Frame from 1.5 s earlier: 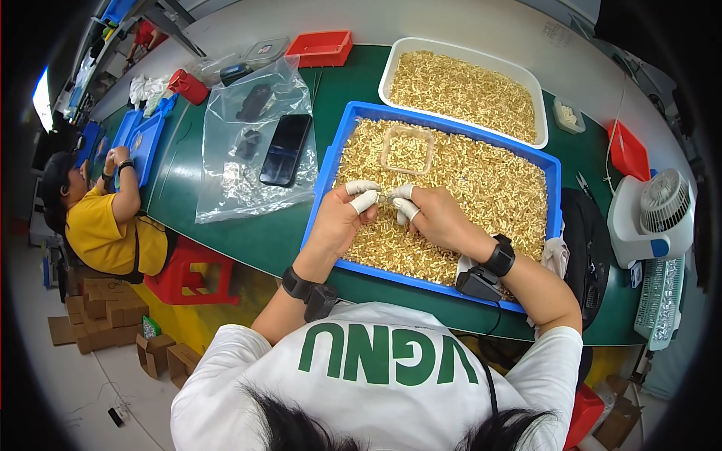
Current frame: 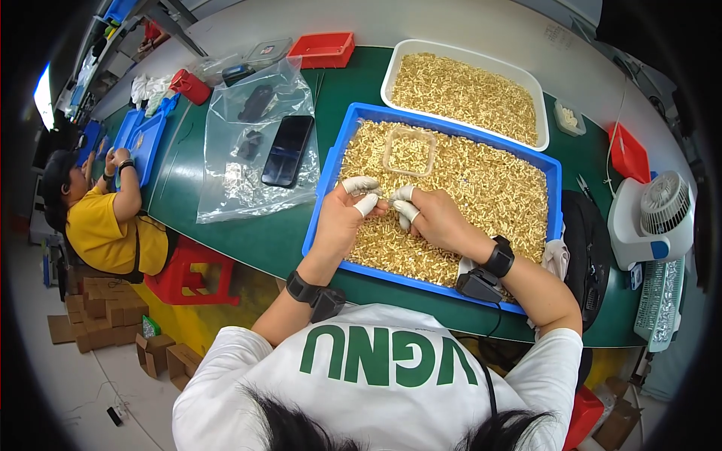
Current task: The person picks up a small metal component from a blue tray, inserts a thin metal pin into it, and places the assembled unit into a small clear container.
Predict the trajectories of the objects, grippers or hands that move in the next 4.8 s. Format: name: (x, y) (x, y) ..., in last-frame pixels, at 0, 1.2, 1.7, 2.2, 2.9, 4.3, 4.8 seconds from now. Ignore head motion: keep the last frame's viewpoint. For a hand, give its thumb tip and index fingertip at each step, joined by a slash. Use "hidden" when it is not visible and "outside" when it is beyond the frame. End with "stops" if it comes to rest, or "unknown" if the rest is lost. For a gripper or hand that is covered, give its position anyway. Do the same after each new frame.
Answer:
small gold metal component: hidden hidden (376, 193) (384, 199) (387, 198) (383, 197) (390, 203)
left hand: (375, 196)/(375, 183) (379, 217)/(381, 198) (371, 193)/(375, 187) (377, 199)/(380, 190) (381, 200)/(382, 190) (370, 195)/(375, 186) (384, 206)/(386, 195)
right hand: (398, 204)/(393, 204) (419, 176)/(410, 176) (405, 199)/(398, 196) (403, 208)/(397, 205) (398, 207)/(395, 204) (401, 203)/(395, 195) (401, 210)/(397, 204)

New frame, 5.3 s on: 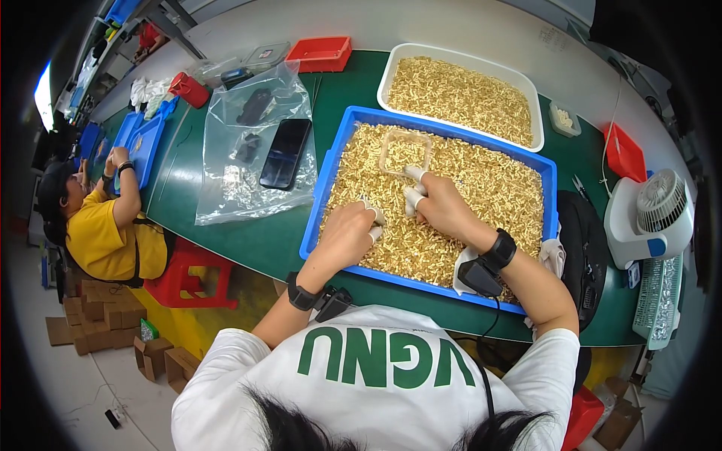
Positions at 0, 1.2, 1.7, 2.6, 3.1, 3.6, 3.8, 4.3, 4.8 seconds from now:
left hand: (379, 227)/(379, 214) (367, 204)/(372, 193) (367, 202)/(368, 186) (376, 230)/(375, 218) (372, 203)/(376, 195) (372, 203)/(375, 192) (378, 206)/(379, 192) (375, 222)/(377, 211) (366, 200)/(369, 193)
right hand: (409, 190)/(404, 175) (396, 212)/(391, 205) (394, 213)/(391, 207) (418, 180)/(413, 171) (398, 202)/(393, 197) (397, 207)/(393, 201) (397, 207)/(394, 203) (417, 181)/(413, 170) (396, 208)/(391, 203)

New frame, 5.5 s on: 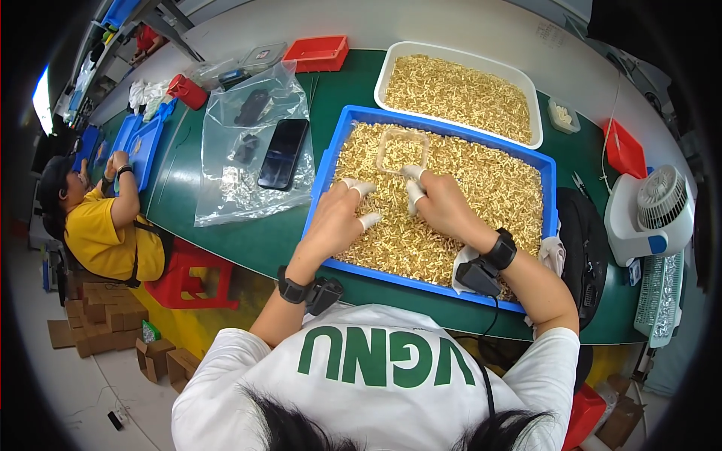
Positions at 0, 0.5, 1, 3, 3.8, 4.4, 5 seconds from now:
left hand: (371, 212)/(371, 190) (367, 214)/(367, 207) (365, 200)/(369, 192) (369, 208)/(369, 196) (376, 201)/(379, 198) (379, 207)/(380, 192) (361, 222)/(363, 213)
right hand: (407, 189)/(400, 177) (396, 205)/(389, 200) (393, 205)/(389, 202) (394, 208)/(388, 209) (392, 205)/(390, 203) (391, 207)/(387, 207) (400, 195)/(395, 188)

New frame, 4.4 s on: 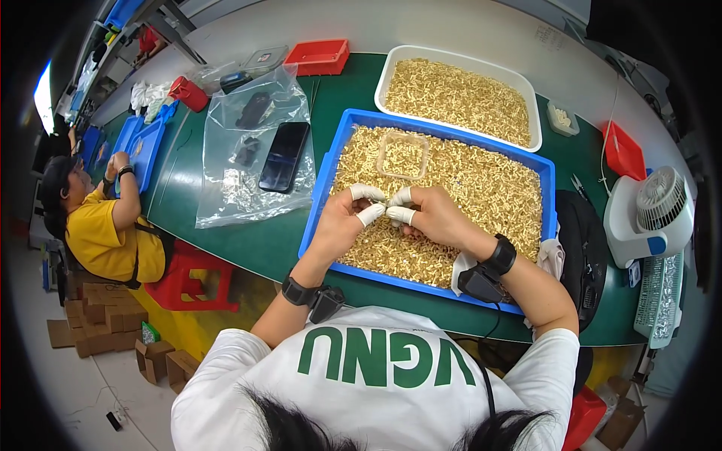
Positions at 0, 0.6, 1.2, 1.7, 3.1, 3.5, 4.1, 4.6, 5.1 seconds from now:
left hand: (380, 209)/(381, 195) (362, 224)/(364, 215) (369, 210)/(371, 200) (365, 217)/(366, 201) (372, 217)/(375, 188) (363, 221)/(366, 200) (365, 211)/(364, 200) (367, 213)/(367, 198) (369, 205)/(371, 196)
right hand: (392, 209)/(388, 210) (401, 198)/(396, 190) (394, 216)/(388, 207) (403, 195)/(397, 186) (388, 220)/(383, 223) (404, 187)/(400, 185) (391, 217)/(385, 210) (394, 209)/(387, 202) (395, 213)/(387, 204)

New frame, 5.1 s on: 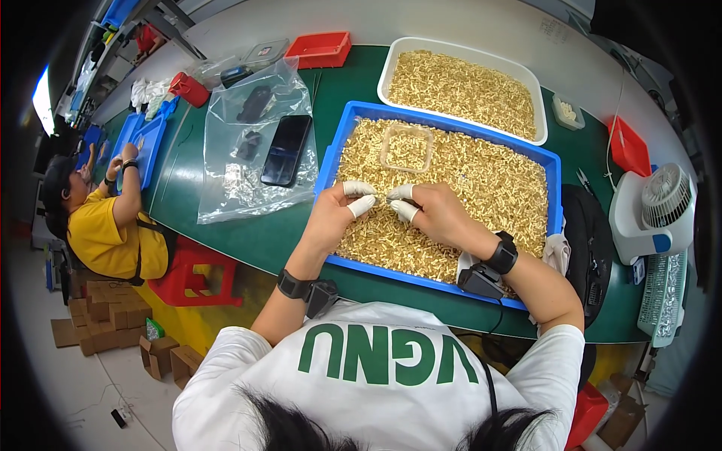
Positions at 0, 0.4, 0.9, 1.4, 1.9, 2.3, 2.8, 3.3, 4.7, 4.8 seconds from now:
small gold metal component: hidden hidden hidden (378, 199) (389, 204) (388, 199) (387, 200) (391, 206) hidden hidden
left hand: (372, 199)/(374, 190) (373, 201)/(375, 193) (375, 198)/(379, 188) (366, 196)/(371, 187) (382, 207)/(384, 195) (381, 199)/(381, 196) (382, 202)/(384, 198) (386, 207)/(387, 200) (372, 201)/(376, 193) (372, 201)/(376, 193)
right hand: (398, 207)/(391, 198) (397, 207)/(391, 198) (409, 181)/(403, 179) (392, 207)/(390, 200) (393, 211)/(390, 214) (393, 208)/(394, 203) (398, 205)/(397, 197) (394, 212)/(388, 212) (396, 214)/(392, 204) (397, 214)/(392, 204)

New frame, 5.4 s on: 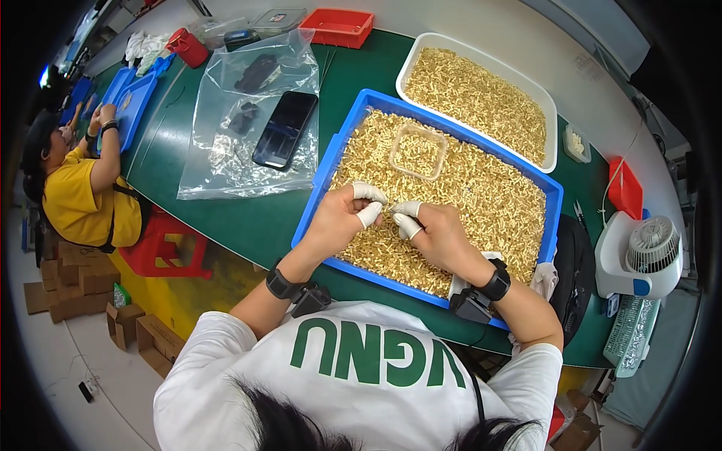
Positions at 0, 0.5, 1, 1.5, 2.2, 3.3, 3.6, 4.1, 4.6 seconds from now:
left hand: (379, 208)/(385, 201) (374, 198)/(379, 181) (371, 195)/(377, 180) (378, 208)/(385, 196) (393, 224)/(394, 197) (375, 205)/(376, 198) (374, 197)/(377, 190) (374, 199)/(378, 192) (386, 208)/(386, 196)
right hand: (400, 221)/(396, 214) (409, 199)/(401, 193) (401, 214)/(395, 202) (401, 216)/(397, 215) (425, 182)/(418, 170) (413, 213)/(412, 208) (403, 211)/(398, 199) (402, 212)/(397, 200) (405, 206)/(395, 205)

